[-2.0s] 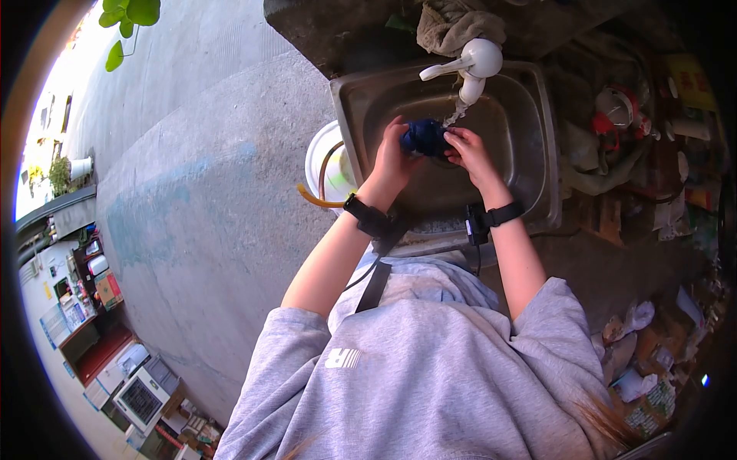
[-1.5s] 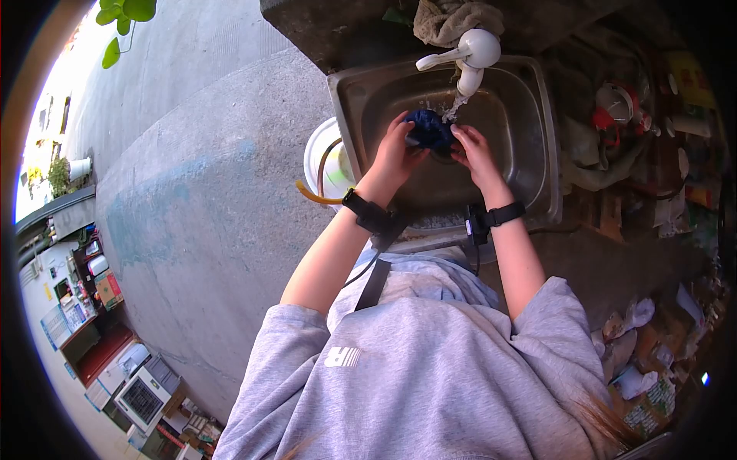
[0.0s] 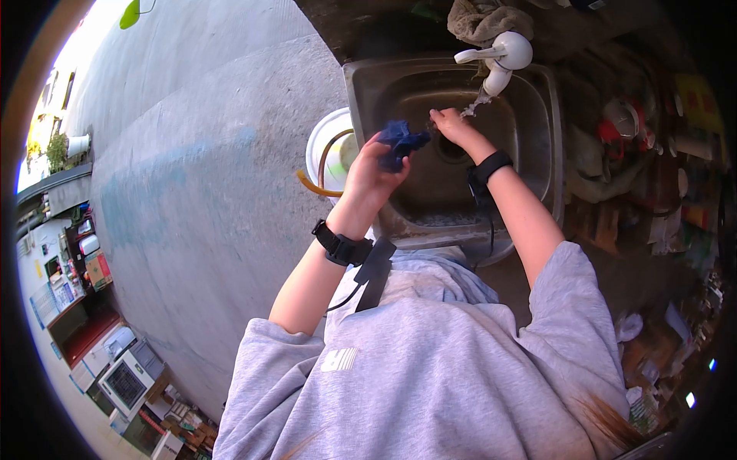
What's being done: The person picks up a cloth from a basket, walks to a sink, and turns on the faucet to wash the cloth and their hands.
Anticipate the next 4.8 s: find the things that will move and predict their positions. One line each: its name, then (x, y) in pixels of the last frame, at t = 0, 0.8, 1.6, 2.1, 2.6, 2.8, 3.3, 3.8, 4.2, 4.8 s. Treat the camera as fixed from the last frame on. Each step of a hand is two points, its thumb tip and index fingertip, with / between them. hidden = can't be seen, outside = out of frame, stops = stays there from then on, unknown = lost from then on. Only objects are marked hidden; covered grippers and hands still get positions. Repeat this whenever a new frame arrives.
dark blue cloth: (401, 144) (396, 144) (502, 191) (523, 216) (515, 210) (514, 209) (501, 194) (452, 131) (454, 133) (460, 136)
left hand: (388, 147)/(384, 130) (384, 145)/(383, 129) (462, 132)/(458, 134) (472, 116)/(472, 112) (483, 103)/(478, 109) (472, 96)/(474, 102) (469, 112)/(472, 116) (427, 109)/(443, 119) (431, 112)/(440, 116) (436, 118)/(443, 118)
right hand: (428, 112)/(431, 121) (427, 96)/(434, 108) (506, 192)/(515, 176) (530, 217)/(538, 203) (522, 210)/(529, 195) (521, 208)/(527, 194) (510, 193)/(514, 182) (463, 120)/(467, 115) (471, 118)/(473, 115) (493, 124)/(481, 125)

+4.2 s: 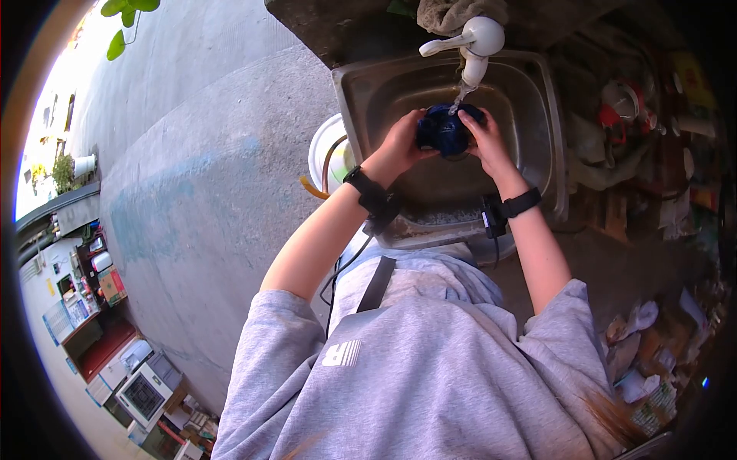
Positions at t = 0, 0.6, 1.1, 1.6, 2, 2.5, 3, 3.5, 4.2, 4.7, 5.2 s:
dark blue cloth: (446, 129) (452, 131) (441, 124) (445, 127) (447, 126) (430, 113) (443, 130) (443, 124) (444, 129) (450, 126) (445, 116)
left hand: (421, 110)/(431, 113) (426, 115)/(434, 114) (418, 128)/(415, 117) (436, 133)/(428, 115) (439, 124)/(436, 120) (414, 108)/(403, 103) (431, 139)/(419, 113) (448, 133)/(435, 124) (430, 124)/(436, 117) (421, 127)/(416, 109) (417, 112)/(409, 103)
right hand: (462, 112)/(464, 109) (484, 117)/(474, 118) (473, 104)/(463, 107) (462, 100)/(454, 109) (459, 114)/(449, 110) (451, 119)/(446, 107) (455, 106)/(454, 109) (456, 106)/(449, 113) (455, 120)/(450, 112) (464, 114)/(466, 104) (477, 120)/(483, 110)

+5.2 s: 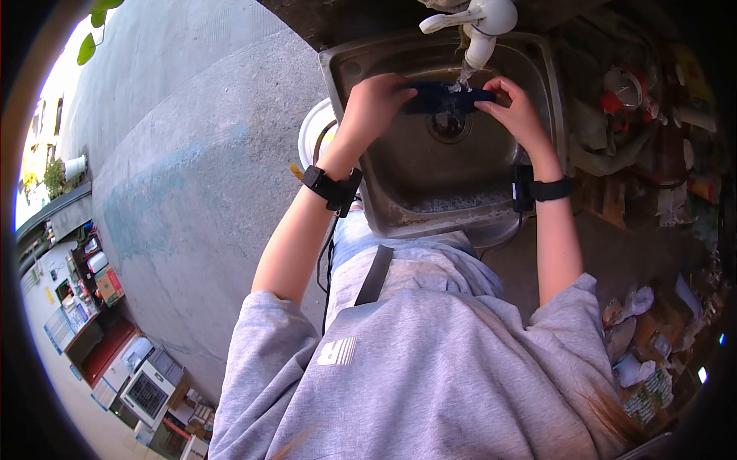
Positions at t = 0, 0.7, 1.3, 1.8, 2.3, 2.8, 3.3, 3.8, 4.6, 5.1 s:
dark blue cloth: (443, 98) (436, 101) (414, 109) (420, 111) (480, 112) (495, 115) (441, 98) (443, 86) (418, 116) (426, 120)
left hand: (413, 93)/(403, 83) (399, 94)/(399, 91) (388, 116)/(381, 105) (393, 118)/(389, 112) (441, 100)/(439, 91) (456, 97)/(450, 90) (416, 92)/(411, 88) (444, 103)/(443, 94) (400, 99)/(411, 98) (398, 108)/(399, 96)
right hand: (478, 102)/(485, 92) (473, 102)/(474, 95) (447, 102)/(448, 94) (456, 101)/(455, 94) (516, 118)/(516, 112) (529, 121)/(528, 115) (468, 91)/(469, 89) (447, 103)/(453, 86) (438, 111)/(430, 101) (443, 94)/(428, 93)

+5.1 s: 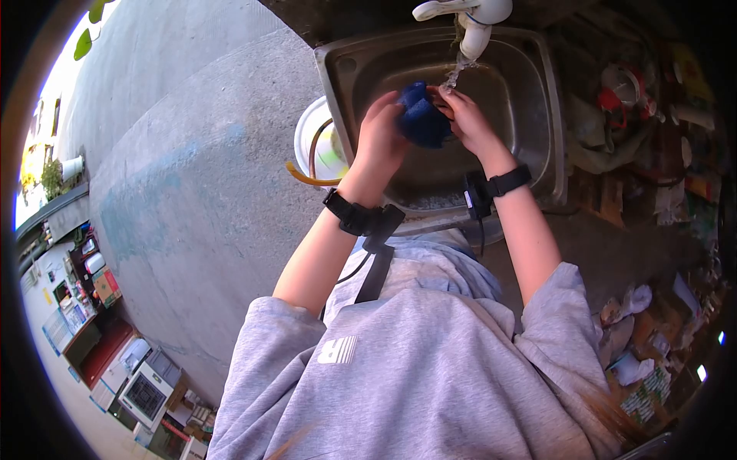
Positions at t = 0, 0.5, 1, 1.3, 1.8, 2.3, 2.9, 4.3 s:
dark blue cloth: (423, 116) (389, 131) (388, 131) (393, 128) (477, 138) (513, 167) (503, 166) (429, 84)
left hand: (395, 104)/(396, 92) (363, 119)/(365, 110) (364, 120)/(365, 110) (370, 116)/(370, 108) (445, 108)/(445, 109) (441, 86)/(436, 87) (456, 69)/(452, 78) (435, 90)/(420, 66)
right hand: (439, 90)/(425, 89) (404, 85)/(410, 93) (402, 71)/(409, 82) (402, 77)/(394, 72) (476, 143)/(478, 126) (515, 169)/(515, 154) (505, 166)/(505, 154) (462, 77)/(448, 83)

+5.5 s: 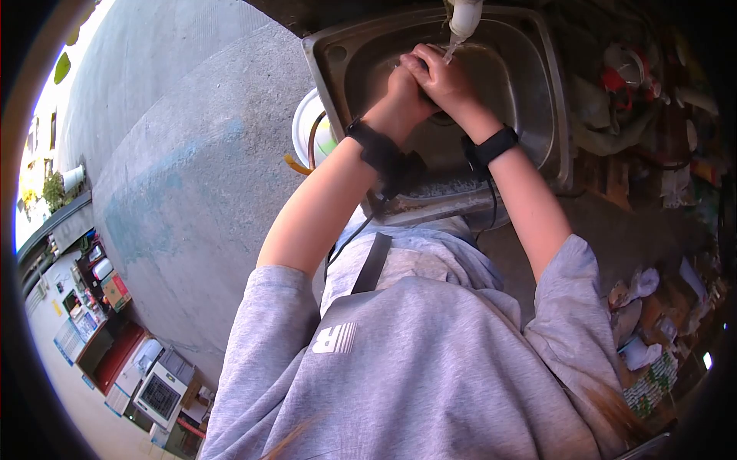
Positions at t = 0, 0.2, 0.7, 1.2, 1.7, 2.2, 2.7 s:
dark blue cloth: (424, 83) (428, 98) (436, 89) (431, 77) (429, 91) (430, 77) (428, 93)
left hand: (416, 53)/(436, 57) (423, 67)/(441, 73) (425, 70)/(426, 66) (417, 57)/(440, 59) (430, 69)/(449, 76) (418, 61)/(443, 65) (422, 65)/(446, 74)
right hand: (405, 60)/(414, 58) (411, 58)/(417, 66) (447, 66)/(440, 66) (415, 73)/(417, 60) (425, 60)/(428, 61) (413, 72)/(413, 65) (420, 56)/(422, 64)

